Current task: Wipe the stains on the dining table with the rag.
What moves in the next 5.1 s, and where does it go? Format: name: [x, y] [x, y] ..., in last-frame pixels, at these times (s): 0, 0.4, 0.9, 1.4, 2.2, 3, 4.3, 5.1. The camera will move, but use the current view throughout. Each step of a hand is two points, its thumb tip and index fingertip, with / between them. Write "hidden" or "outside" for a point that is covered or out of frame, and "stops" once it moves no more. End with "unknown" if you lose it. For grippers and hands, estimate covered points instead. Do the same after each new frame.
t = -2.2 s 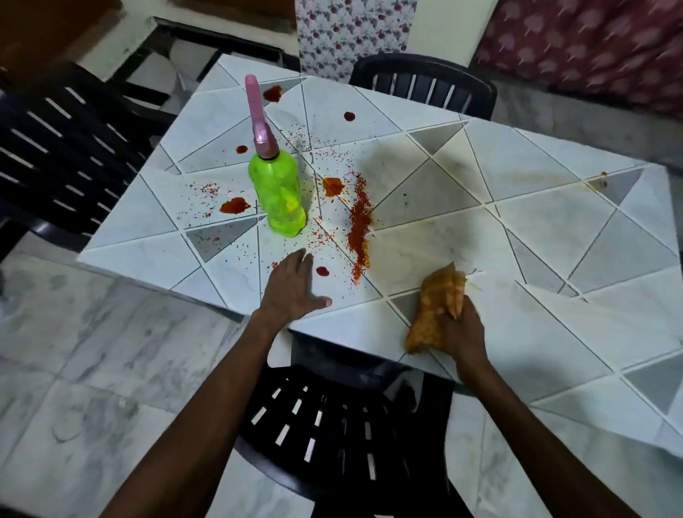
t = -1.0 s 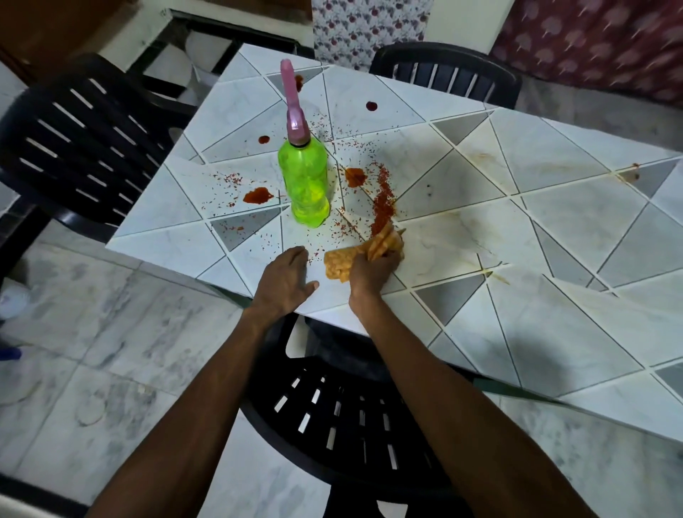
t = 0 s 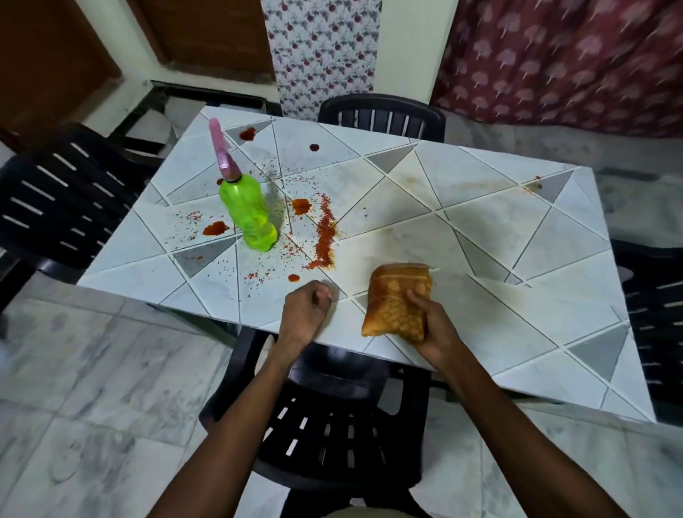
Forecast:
orange patterned rag: [396, 301] [342, 297] [294, 297] [287, 251] [377, 327] [376, 316] [282, 213] [264, 203]
green spray bottle with pink nozzle: [244, 203] [244, 203] [244, 203] [254, 198] [402, 225] [435, 255] stops
red chili flakes: [324, 235] [324, 235] [324, 235] [324, 235] [324, 235] [324, 235] [252, 233] [251, 236]
left hand: [326, 293]/[330, 295] [282, 287]/[283, 289] [239, 262]/[233, 257] [255, 216]/[245, 182] [393, 239]/[410, 200] [379, 235]/[382, 229] [250, 198]/[257, 182] [252, 184]/[263, 176]
right hand: [402, 292]/[391, 289] [343, 286]/[341, 283] [293, 289]/[297, 287] [290, 246]/[290, 244] [381, 324]/[385, 321] [380, 310]/[383, 308] [284, 224]/[289, 209] [259, 209]/[275, 194]

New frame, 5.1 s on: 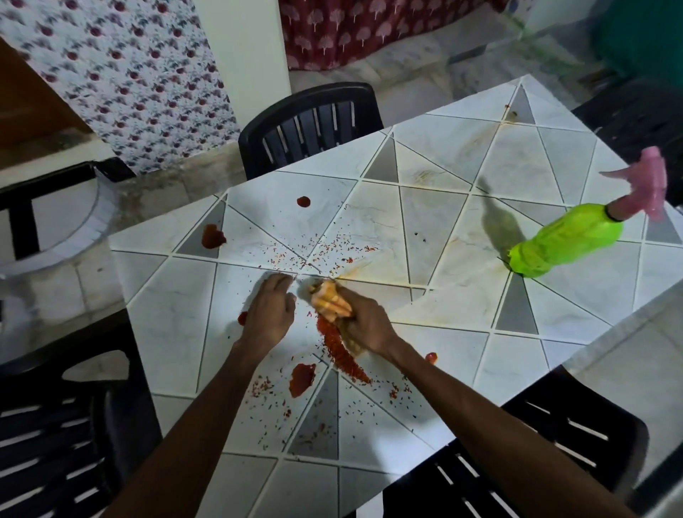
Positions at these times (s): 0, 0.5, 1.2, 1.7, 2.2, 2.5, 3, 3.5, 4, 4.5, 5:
orange patterned rag: [334, 308] [405, 220] [317, 285] [357, 149] [300, 251] [302, 263] [250, 195] [281, 312] [232, 187] [245, 265] [261, 219]
red chili flakes: [339, 350] [335, 344] [333, 342] [328, 338] [328, 338] [328, 338] [328, 338] [334, 345] [333, 339] stops
left hand: [290, 295]/[289, 276] [288, 285]/[280, 265] [263, 278]/[255, 262] [265, 275]/[251, 256] [264, 274]/[250, 257] [250, 276]/[240, 261] [220, 291]/[199, 275] [215, 296]/[198, 280] [206, 299]/[184, 284] [207, 296]/[185, 283] [210, 294]/[185, 283]
right hand: [339, 320]/[334, 289] [413, 230]/[406, 216] [321, 292]/[314, 273] [361, 155]/[357, 147] [312, 260]/[295, 249] [318, 265]/[297, 254] [259, 197]/[249, 187] [294, 315]/[279, 301] [242, 187]/[230, 182] [264, 259]/[240, 256] [273, 208]/[249, 213]

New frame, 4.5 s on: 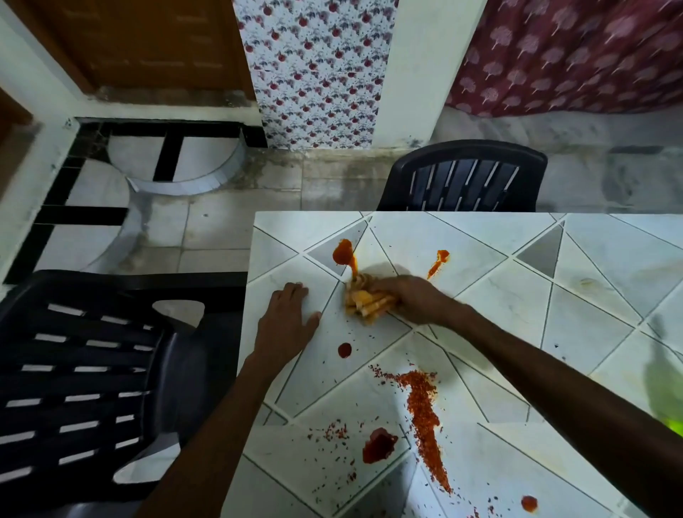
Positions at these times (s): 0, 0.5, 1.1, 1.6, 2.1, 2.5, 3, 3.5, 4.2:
orange patterned rag: [368, 300] [413, 268] [381, 270] [407, 348] [399, 336] [369, 293] [299, 314] [390, 379] [312, 398]
red chili flakes: [425, 420] [425, 420] [425, 420] [425, 426] [425, 425] [425, 425] [425, 425] [425, 439] [429, 472]
left hand: [319, 313]/[304, 289] [324, 312]/[305, 289] [327, 316]/[306, 292] [327, 317]/[310, 294] [328, 329]/[316, 306] [292, 361]/[274, 333] [285, 381]/[268, 354] [288, 389]/[286, 375] [260, 444]/[253, 419]
right hand: [389, 303]/[367, 288] [429, 263]/[405, 257] [390, 288]/[381, 261] [425, 353]/[406, 338] [412, 344]/[397, 331] [385, 294]/[369, 279] [310, 302]/[304, 298] [413, 370]/[383, 362] [319, 396]/[306, 386]

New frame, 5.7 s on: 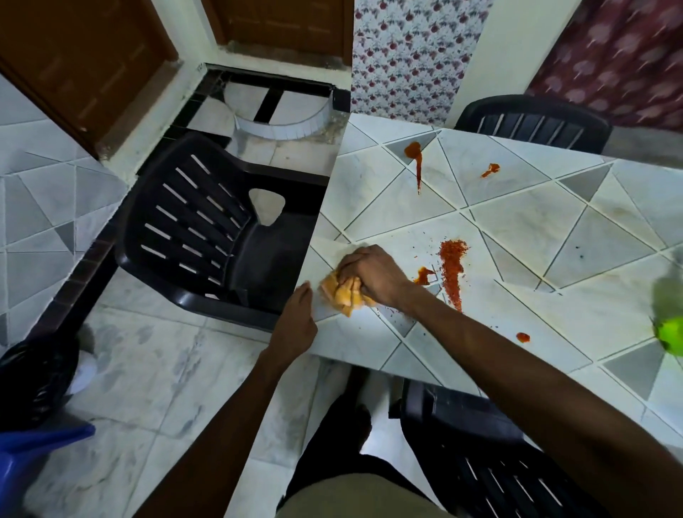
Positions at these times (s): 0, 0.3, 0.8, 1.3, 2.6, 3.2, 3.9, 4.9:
orange patterned rag: [346, 292] [370, 314] [433, 262] [454, 217] [497, 310] [457, 311] [417, 308] [399, 276]
red chili flakes: [451, 269] [451, 269] [457, 295] [450, 274] [433, 327] [414, 326] [396, 325] [398, 323]
left hand: [302, 318]/[304, 286] [314, 321]/[305, 292] [365, 295]/[357, 270] [376, 290]/[368, 257] [376, 306]/[368, 268] [376, 306]/[368, 268] [375, 305]/[367, 267] [362, 276]/[365, 268]
right hand: [361, 289]/[346, 285] [386, 319]/[368, 313] [455, 268]/[435, 255] [460, 238]/[458, 215] [507, 318]/[505, 304] [466, 325]/[464, 305] [411, 330]/[422, 308] [414, 295]/[396, 274]

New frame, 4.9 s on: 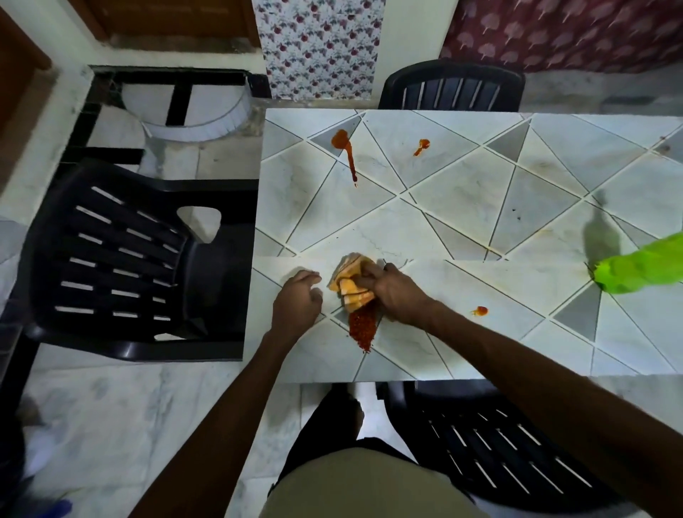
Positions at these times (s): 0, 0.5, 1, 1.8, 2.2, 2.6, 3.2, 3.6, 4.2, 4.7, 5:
orange patterned rag: [353, 281] [413, 275] [406, 269] [311, 246] [337, 282] [308, 325] [340, 266] [359, 289] [439, 248] [412, 262] [399, 269]
left hand: [315, 289]/[318, 279] [311, 316]/[311, 300] [311, 295]/[310, 288] [279, 277]/[284, 255] [287, 297]/[288, 277] [271, 327]/[270, 303] [293, 314]/[293, 296] [307, 296]/[305, 277] [334, 281]/[327, 261] [336, 278]/[333, 258] [333, 289]/[329, 267]
right hand: [371, 298]/[349, 279] [422, 280]/[414, 271] [419, 278]/[412, 266] [330, 257]/[307, 244] [349, 289]/[334, 274] [325, 318]/[302, 319] [350, 272]/[343, 257] [378, 291]/[361, 280] [440, 259]/[441, 249] [424, 266]/[413, 253] unknown

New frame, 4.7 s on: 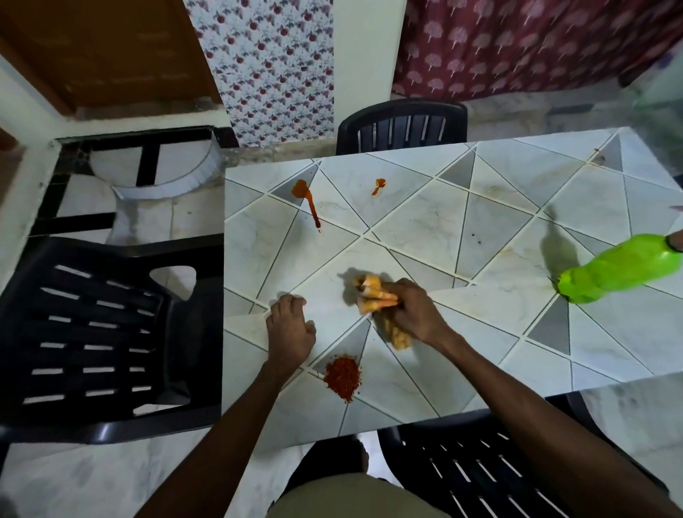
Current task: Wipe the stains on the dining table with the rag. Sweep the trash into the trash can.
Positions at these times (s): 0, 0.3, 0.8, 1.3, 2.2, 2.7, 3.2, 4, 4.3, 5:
orange patterned rag: [380, 304] [366, 316] [337, 340] outside outside outside outside outside outside outside
left hand: [310, 328]/[304, 308] [308, 341]/[301, 318] [271, 381]/[275, 371] outside outside outside outside outside outside outside

